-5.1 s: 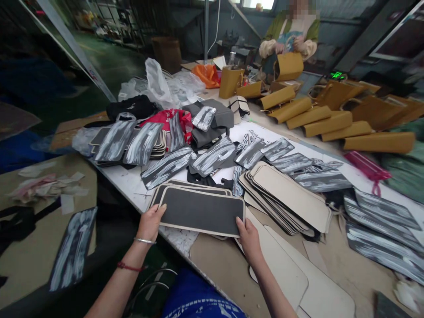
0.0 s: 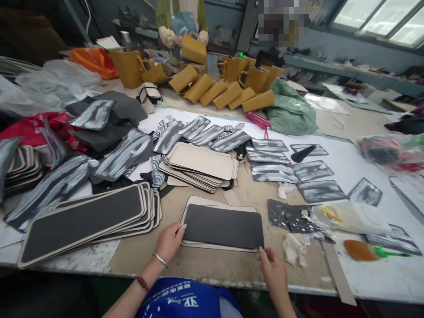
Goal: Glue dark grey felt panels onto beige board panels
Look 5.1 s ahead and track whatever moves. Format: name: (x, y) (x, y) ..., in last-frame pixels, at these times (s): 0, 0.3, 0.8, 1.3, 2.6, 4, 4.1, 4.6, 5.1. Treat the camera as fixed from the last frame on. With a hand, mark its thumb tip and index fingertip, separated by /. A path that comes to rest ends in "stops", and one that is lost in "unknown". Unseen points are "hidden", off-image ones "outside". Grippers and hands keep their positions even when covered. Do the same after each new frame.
left hand: (185, 225)/(185, 235) (186, 225)/(186, 234) (186, 227)/(187, 236) (186, 230)/(185, 236) (189, 229)/(185, 237) (185, 230)/(184, 236) (185, 230)/(184, 236) (190, 229)/(191, 224) (208, 224)/(207, 208)
right hand: (259, 248)/(260, 251) (257, 240)/(257, 244) (255, 238)/(258, 244) (255, 238)/(257, 244) (257, 239)/(256, 244) (255, 238)/(255, 244) (255, 238)/(256, 244) (256, 239)/(255, 245) (257, 236)/(257, 240)

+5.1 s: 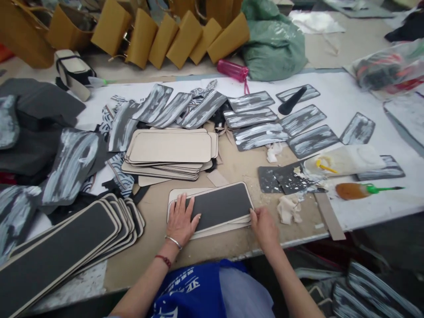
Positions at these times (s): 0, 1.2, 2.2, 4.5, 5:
dark grey felt panel: (215, 207) (213, 223) (226, 202) (89, 228) (89, 228)
beige board panel: (215, 208) (215, 208) (219, 211) (91, 229) (91, 229)
left hand: (197, 213)/(193, 197) (197, 215)/(194, 197) (176, 214)/(175, 199) unknown
right hand: (250, 210)/(252, 212) (226, 198)/(231, 179) (243, 203)/(244, 203) (253, 167)/(252, 167) (297, 148)/(295, 149)

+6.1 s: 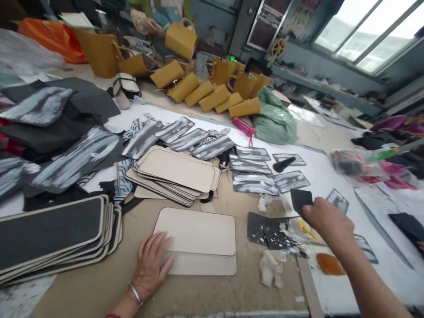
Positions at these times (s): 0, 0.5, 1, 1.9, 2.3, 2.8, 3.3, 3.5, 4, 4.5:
dark grey felt panel: (301, 201) (273, 223) (230, 257) (197, 229) (198, 231) (199, 231) (197, 231) (199, 231) (197, 231) (195, 231)
left hand: (170, 255)/(173, 239) (211, 234)/(212, 225) (161, 242)/(161, 244) (156, 232)/(154, 238) (155, 233)/(154, 239) (154, 236)/(152, 240) (154, 238)/(153, 241) stops

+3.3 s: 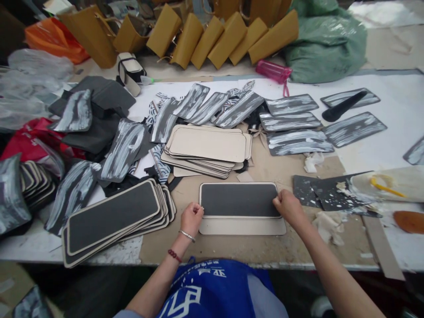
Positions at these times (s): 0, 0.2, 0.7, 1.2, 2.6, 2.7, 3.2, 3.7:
left hand: (201, 209)/(201, 211) (202, 209)/(202, 212) (203, 209)/(202, 213) (203, 210)/(202, 213) (224, 200)/(223, 188) (226, 200)/(227, 187) (228, 204)/(225, 186) (229, 203)/(225, 186)
right hand: (278, 198)/(278, 199) (278, 198)/(278, 200) (278, 198)/(277, 199) (278, 197)/(278, 197) (228, 205)/(228, 187) (228, 205)/(228, 187) (256, 193)/(261, 177) (277, 191)/(278, 197)

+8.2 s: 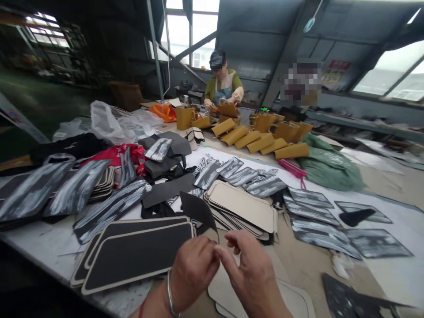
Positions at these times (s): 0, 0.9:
dark grey felt panel: (197, 212) (271, 316)
right hand: (224, 246)/(226, 242) outside

